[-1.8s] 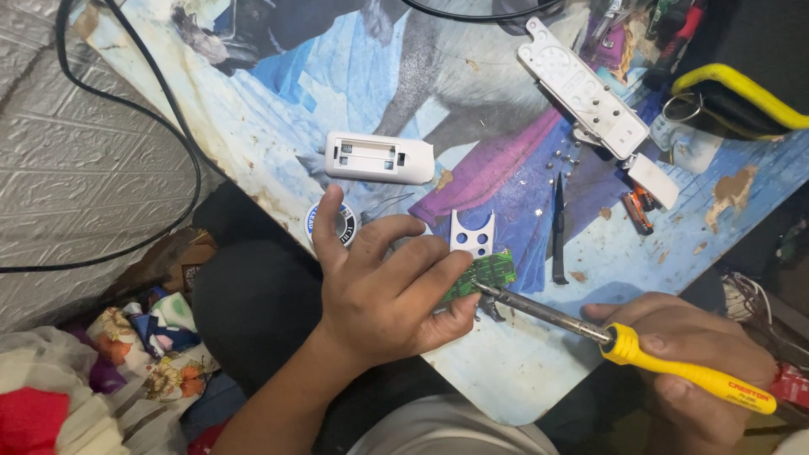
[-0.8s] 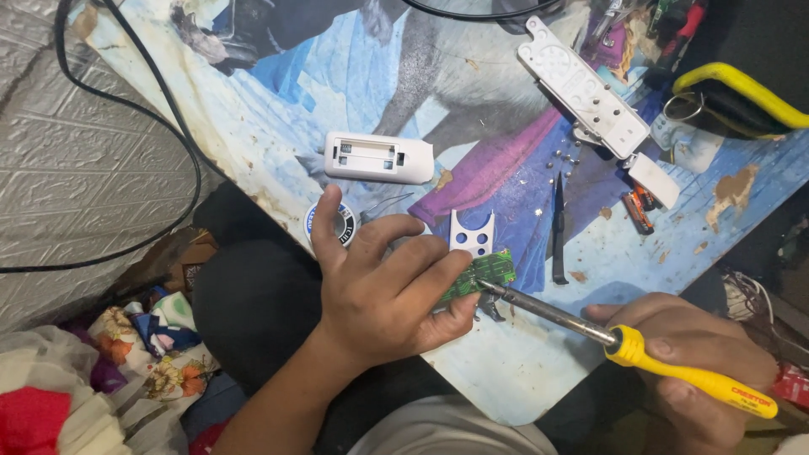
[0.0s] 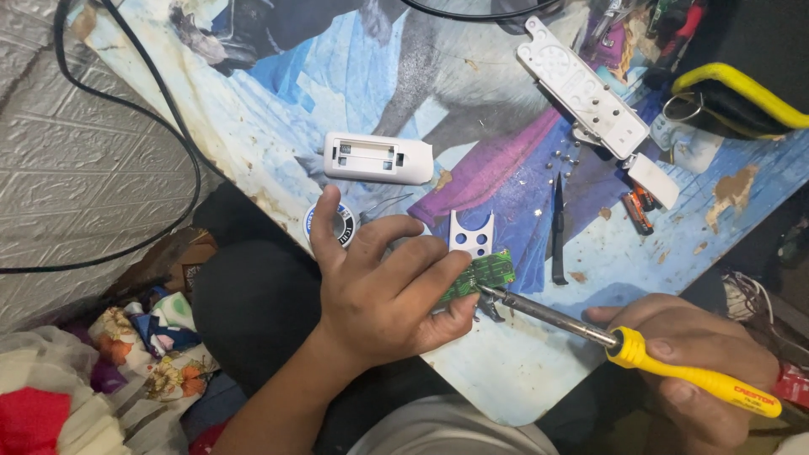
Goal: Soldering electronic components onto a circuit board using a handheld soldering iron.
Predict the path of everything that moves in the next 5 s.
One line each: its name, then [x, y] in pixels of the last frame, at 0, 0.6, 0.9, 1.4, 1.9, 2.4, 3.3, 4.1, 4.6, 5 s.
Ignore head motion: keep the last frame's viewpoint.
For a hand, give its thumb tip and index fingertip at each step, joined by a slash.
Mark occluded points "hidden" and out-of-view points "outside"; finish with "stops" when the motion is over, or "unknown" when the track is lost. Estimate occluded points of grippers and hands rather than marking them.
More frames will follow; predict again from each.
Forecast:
yellow-handled soldering iron: [627, 348] [625, 348] [645, 344] [626, 349] [619, 350] [622, 350] [628, 353] [633, 350] [620, 348] [633, 350]
right hand: [672, 377]/[646, 344] [671, 378]/[644, 344] [690, 381]/[666, 344] [671, 383]/[644, 350] [666, 379]/[639, 347] [670, 383]/[644, 349] [672, 387]/[647, 354] [681, 380]/[653, 351] [668, 380]/[642, 347] [681, 381]/[652, 347]

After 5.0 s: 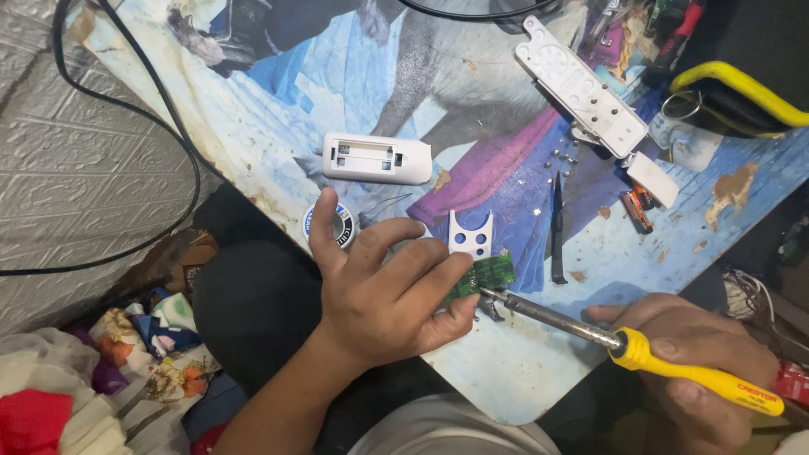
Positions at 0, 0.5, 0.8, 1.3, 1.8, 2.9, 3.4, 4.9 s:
yellow-handled soldering iron: [632, 349] [645, 343] [645, 342] [646, 341] [647, 339] [654, 337] [658, 327] [645, 305]
green circuit board: [470, 278] [471, 276] [469, 265] [467, 261] [465, 256] stops
thin red wire: hidden hidden hidden hidden hidden hidden [396, 209] [376, 230]
left hand: [477, 287]/[464, 269] [478, 284]/[462, 265] [478, 271]/[460, 254] [479, 266]/[461, 250] [474, 263]/[463, 245] [435, 259]/[461, 241] [429, 250]/[446, 249] [356, 225]/[356, 217]
right hand: [680, 380]/[651, 347] [691, 380]/[666, 343] [692, 381]/[667, 342] [688, 375]/[667, 337] [693, 377]/[670, 337] [704, 378]/[679, 337] [706, 367]/[686, 338] [671, 366]/[666, 327]

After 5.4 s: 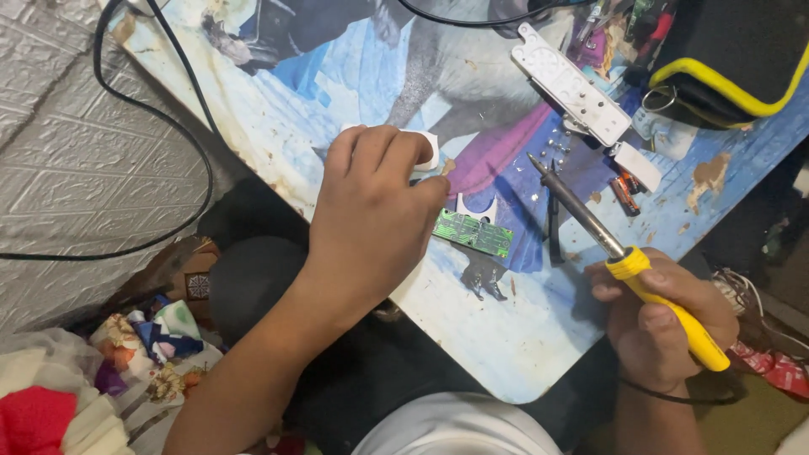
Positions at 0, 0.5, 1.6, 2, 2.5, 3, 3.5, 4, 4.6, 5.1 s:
yellow-handled soldering iron: [628, 265] [629, 267] [636, 274] [466, 295] [487, 339] [500, 345] [507, 348] [511, 347] [512, 346] [525, 359]
black metal tweezers: [554, 217] [554, 217] [554, 217] [554, 217] [554, 217] [638, 282] [699, 256] [680, 273] [658, 292] [628, 247]
left hand: [422, 180]/[425, 204] [431, 182]/[428, 189] [500, 305]/[495, 293] [458, 301]/[490, 299] [490, 357]/[495, 341] [516, 365]/[501, 332] [524, 371]/[508, 339] [521, 372]/[502, 332] [522, 370]/[502, 332] [532, 385]/[519, 348]
right hand: [654, 309]/[645, 277] [663, 311]/[647, 280] [638, 338]/[649, 295] [566, 318]/[594, 276] [588, 263]/[586, 222] [647, 292]/[640, 270] [687, 274]/[684, 261] [681, 286]/[676, 270] [682, 301]/[680, 279] [646, 257]/[635, 247]

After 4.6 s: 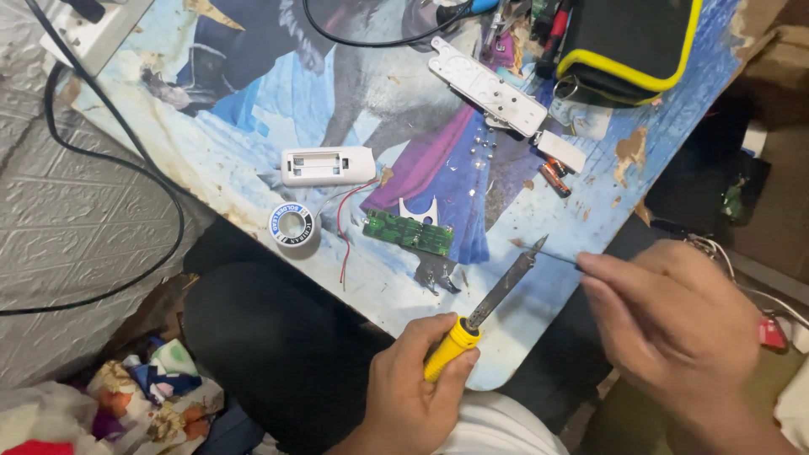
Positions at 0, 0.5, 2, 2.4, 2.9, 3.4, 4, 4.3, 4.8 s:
yellow-handled soldering iron: [464, 335] [470, 345] [568, 270] [559, 277] [540, 275] [533, 274] [532, 276] stops
thin red wire: [339, 217] [339, 217] [336, 227] [349, 219] [382, 227] stops
black metal tweezers: [571, 263] [545, 226] [502, 224] stops
left hand: [473, 357]/[454, 323] [474, 367]/[468, 335] [317, 214]/[319, 204] [370, 230]/[382, 234] [387, 232]/[385, 241] [393, 233]/[390, 238] stops
right hand: [597, 269]/[591, 248] [569, 233]/[560, 226] [574, 295]/[586, 282] [583, 291]/[594, 269] [574, 289]/[573, 277] [562, 287]/[563, 275] [562, 292]/[567, 279] [561, 294]/[567, 279] [563, 303]/[568, 286]

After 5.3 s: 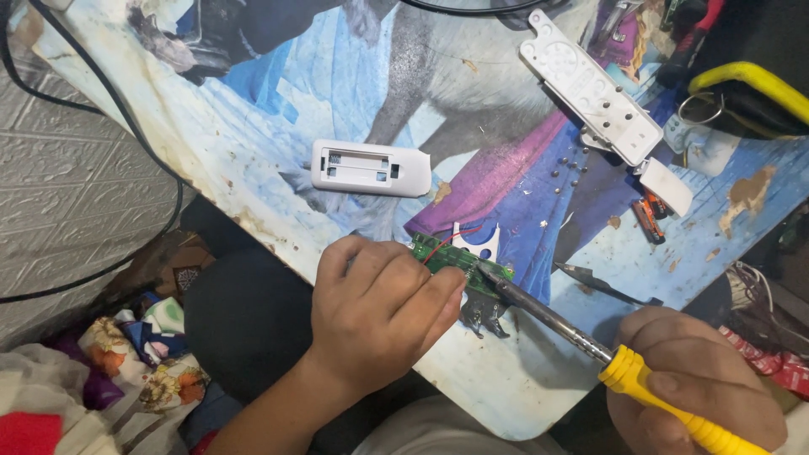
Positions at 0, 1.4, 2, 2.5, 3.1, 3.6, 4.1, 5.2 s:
yellow-handled soldering iron: [624, 370] [680, 323] [701, 245] [632, 233] [673, 340] [656, 381] [635, 383] [613, 381]
thin red wire: [434, 250] hidden [488, 241] [515, 287] [461, 264] [449, 264] stops
left hand: [460, 276]/[452, 278] [467, 222]/[441, 232] [470, 226]/[478, 241] [500, 292]/[497, 291] [450, 253]/[448, 267] [438, 229]/[438, 249] [436, 220]/[434, 247] [434, 219]/[433, 252]
right hand: [677, 418]/[668, 386] [671, 346]/[650, 360] [655, 312]/[673, 305] [566, 305]/[632, 306] [683, 373]/[639, 346] [679, 381]/[636, 408] [667, 395]/[615, 360] [641, 408]/[634, 378]

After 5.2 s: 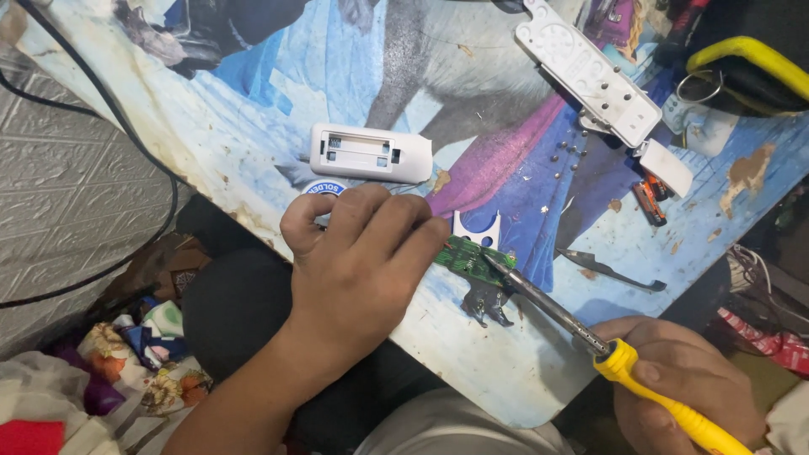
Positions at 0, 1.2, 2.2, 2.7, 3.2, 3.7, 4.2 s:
left hand: [432, 203]/[432, 237] [441, 211]/[430, 243] [450, 214]/[436, 246] stops
right hand: [645, 385]/[637, 356] [672, 402]/[652, 363] [654, 388]/[637, 359] [650, 381]/[636, 362] [649, 386]/[634, 359] [651, 385]/[634, 355] [648, 377]/[631, 353]

